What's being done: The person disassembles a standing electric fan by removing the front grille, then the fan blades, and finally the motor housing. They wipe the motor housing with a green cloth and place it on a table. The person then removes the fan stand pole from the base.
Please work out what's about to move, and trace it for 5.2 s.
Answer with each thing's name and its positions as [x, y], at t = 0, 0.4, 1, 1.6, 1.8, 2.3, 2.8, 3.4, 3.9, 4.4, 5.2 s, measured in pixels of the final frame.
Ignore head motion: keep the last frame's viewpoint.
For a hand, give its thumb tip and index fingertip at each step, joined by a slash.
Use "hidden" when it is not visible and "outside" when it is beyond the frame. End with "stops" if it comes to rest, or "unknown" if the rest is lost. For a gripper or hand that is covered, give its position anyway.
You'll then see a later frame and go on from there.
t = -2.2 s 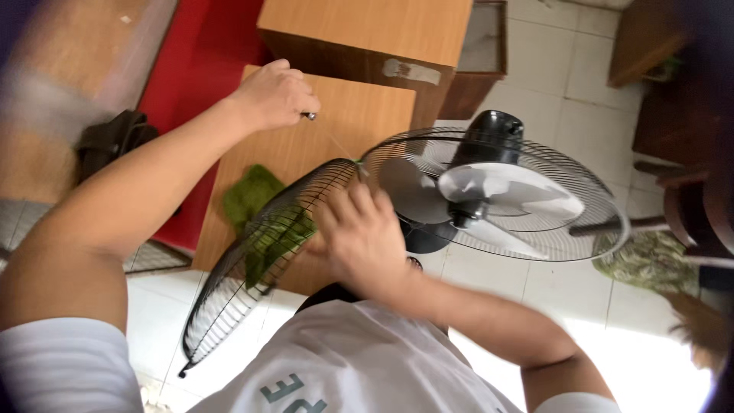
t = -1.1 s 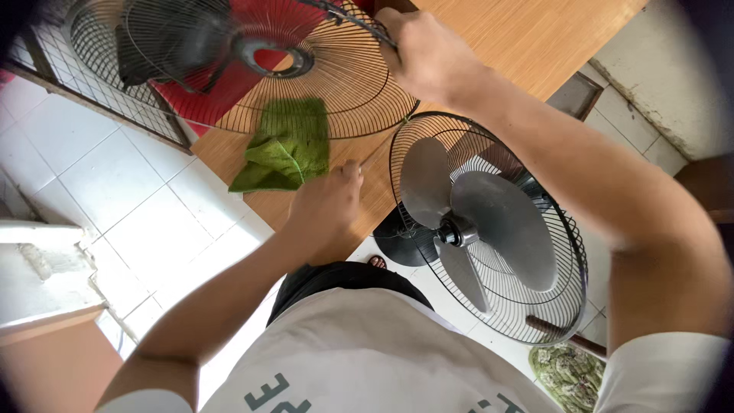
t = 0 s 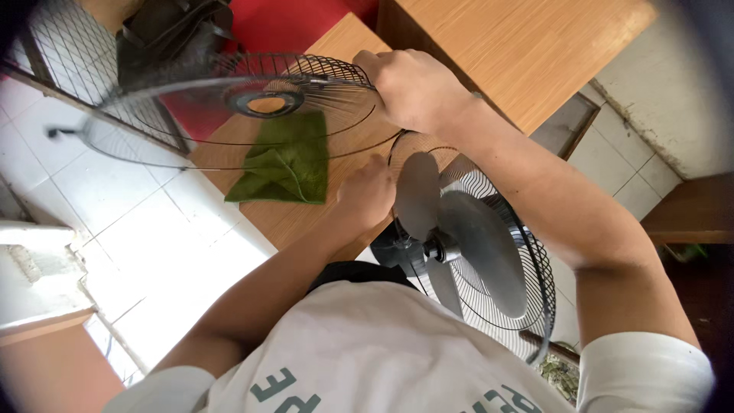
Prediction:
black wire front fan grille: [247, 109] [258, 161] [286, 52] [350, 27] [352, 21] [354, 9] [381, 16] [387, 82] [400, 78] [399, 76] [375, 79]
black-handled knife: hidden hidden hidden [360, 175] [353, 163] [383, 131] [368, 144] [373, 140] [384, 140] [400, 137] [335, 145]
left hand: [383, 179]/[373, 168] [397, 150]/[393, 142] [360, 193]/[355, 186] [356, 180]/[352, 178] [354, 166]/[352, 163] [370, 153]/[373, 148] [362, 163]/[359, 159] [371, 162]/[360, 165] [382, 155]/[375, 155] [383, 159]/[379, 161] [336, 160]/[334, 159]
right hand: [376, 88]/[366, 67] [384, 101]/[365, 84] [425, 24]/[428, 22] [466, 19]/[459, 18] [459, 32]/[454, 32] [453, 50]/[446, 49] [463, 80]/[456, 82] [449, 139]/[455, 144] [467, 131]/[450, 137] [446, 140]/[441, 147] [458, 116]/[459, 125]

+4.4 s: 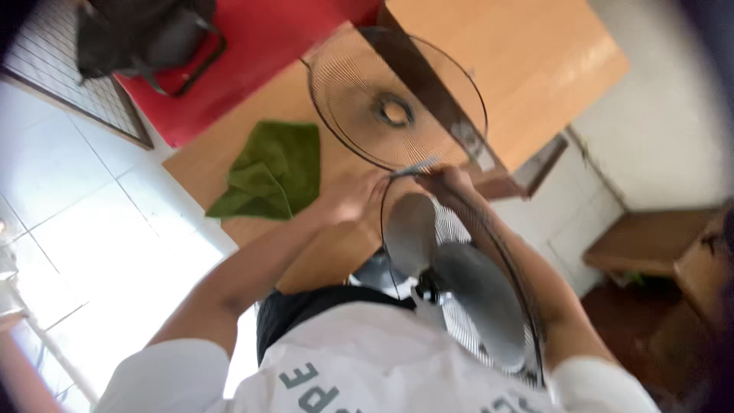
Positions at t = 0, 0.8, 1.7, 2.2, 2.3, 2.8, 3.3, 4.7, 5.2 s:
black wire front fan grille: [397, 103] [378, 103] stops
black-handled knife: [404, 172] [329, 166] [335, 192] [336, 199] stops
grey three-blade fan propeller: [443, 278] [443, 278] [443, 278] [443, 278] [443, 278] [443, 278] [490, 274] [468, 253] [475, 262]
small black blade cap: [425, 290] [425, 290] [425, 290] [425, 290] [451, 288] [455, 285] [462, 291] [462, 275] [480, 314]
black standing fan with rear grille: [468, 273] [468, 273] [471, 297] [474, 267] [475, 265] [479, 258] [497, 269] stops
left hand: [381, 188]/[375, 188] [327, 179]/[323, 178] [325, 204]/[322, 194] [448, 271]/[435, 251] [454, 257]/[441, 239] [449, 231]/[438, 240] [451, 235]/[440, 239] [444, 224]/[437, 235] [453, 250]/[442, 249]
right hand: [435, 170]/[429, 175] [455, 153]/[451, 159] [512, 319]/[554, 314] [528, 272]/[548, 305] [527, 270]/[545, 301] [532, 274]/[542, 295] [450, 294]/[480, 295] [428, 304]/[450, 278] [438, 307]/[451, 286]

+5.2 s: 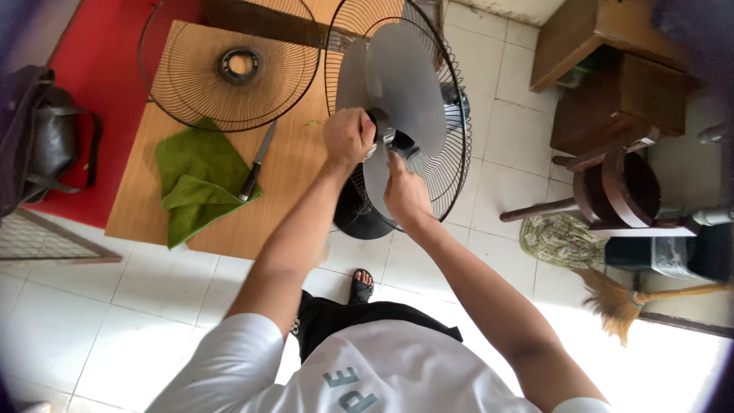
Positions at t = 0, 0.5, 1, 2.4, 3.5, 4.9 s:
grey three-blade fan propeller: [392, 120] [394, 129] [390, 122] [397, 123] [394, 119] [400, 157]
small black blade cap: [370, 122] [377, 131] [378, 137] [390, 134] [379, 127] [341, 188]
left hand: [365, 122]/[361, 129] [369, 121]/[365, 127] [354, 121]/[365, 144] [364, 114]/[367, 132] [363, 110]/[370, 140] [377, 167]/[372, 170]
right hand: [392, 177]/[391, 155] [393, 190]/[395, 154] [388, 192]/[393, 155] [392, 197]/[399, 159] [385, 158]/[394, 150] [395, 197]/[407, 193]

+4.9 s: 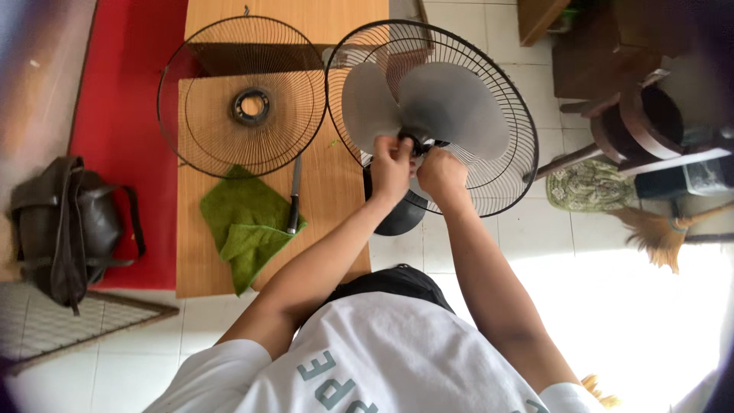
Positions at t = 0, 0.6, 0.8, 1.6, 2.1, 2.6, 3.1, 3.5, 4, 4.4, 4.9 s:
grey three-blade fan propeller: [420, 126] [431, 130] [437, 124] [436, 120] [443, 125] [443, 126] [448, 127] [449, 123] [458, 121] [475, 117] [467, 123]
small black blade cap: [408, 143] [419, 147] [430, 140] [437, 132] [443, 138] [444, 138] [458, 152] [319, 132] [329, 150] stops
left hand: [403, 140]/[399, 145] [408, 139]/[419, 153] [417, 154]/[404, 146] [414, 138]/[423, 150] [414, 137]/[428, 152] [414, 143]/[429, 155] [433, 147]/[440, 154] [329, 135]/[311, 134] [462, 145]/[424, 117] [467, 142]/[437, 115] [459, 146]/[440, 105]
right hand: [425, 167]/[434, 161] [441, 168]/[444, 164] [444, 164]/[444, 159] [444, 159]/[445, 158] [450, 159]/[448, 157] [449, 162]/[450, 160] [451, 168]/[457, 163] [452, 170]/[454, 156] [552, 128]/[546, 119] [474, 168]/[467, 167] [462, 149]/[442, 143]

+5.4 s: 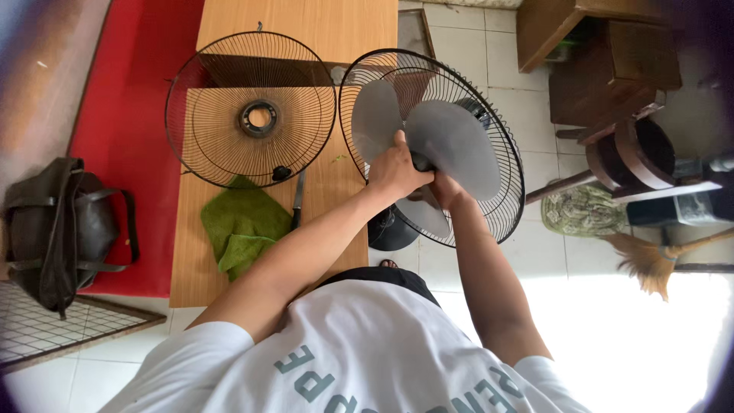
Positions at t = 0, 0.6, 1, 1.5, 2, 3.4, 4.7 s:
grey three-blade fan propeller: [420, 155] [292, 161] [240, 120] [247, 135] [241, 138] stops
black standing fan with rear grille: [436, 142] [473, 118] [430, 130] [432, 136] [447, 141] [444, 144] [435, 150]
black grille lock ring: hidden [426, 143] [426, 143] [426, 143] [426, 143] [432, 151] [422, 160]
left hand: [433, 178]/[405, 141] [331, 185]/[300, 162] [276, 137]/[240, 113] [274, 143]/[245, 124] [430, 160]/[421, 165] [443, 164]/[417, 150] [415, 164]/[406, 155]
right hand: [436, 150]/[413, 156] [449, 129]/[441, 141] [405, 145]/[398, 158] [425, 161]/[399, 179] [526, 194]/[573, 184] [532, 178]/[527, 177] [522, 186]/[519, 186]

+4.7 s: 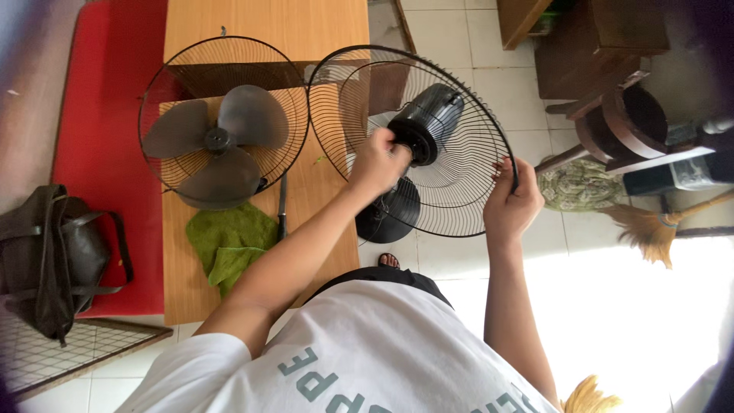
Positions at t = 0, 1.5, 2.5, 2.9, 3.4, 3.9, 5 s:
black standing fan with rear grille: [419, 132] [418, 128] [398, 134] [402, 128] [404, 128] [405, 122] [415, 130]
black grille lock ring: [408, 143] [409, 134] [385, 143] [394, 136] [396, 135] [396, 130] [408, 136]
left hand: [402, 149]/[392, 140] [414, 154]/[403, 125] [386, 142]/[388, 156] [398, 152]/[383, 131] [402, 142]/[385, 130] [399, 145]/[384, 123] [410, 152]/[394, 137]
right hand: [509, 159]/[506, 160] [491, 154]/[486, 145] [454, 146]/[460, 123] [460, 149]/[467, 127] [460, 147]/[467, 125] [469, 159]/[473, 139] [482, 160]/[486, 141]

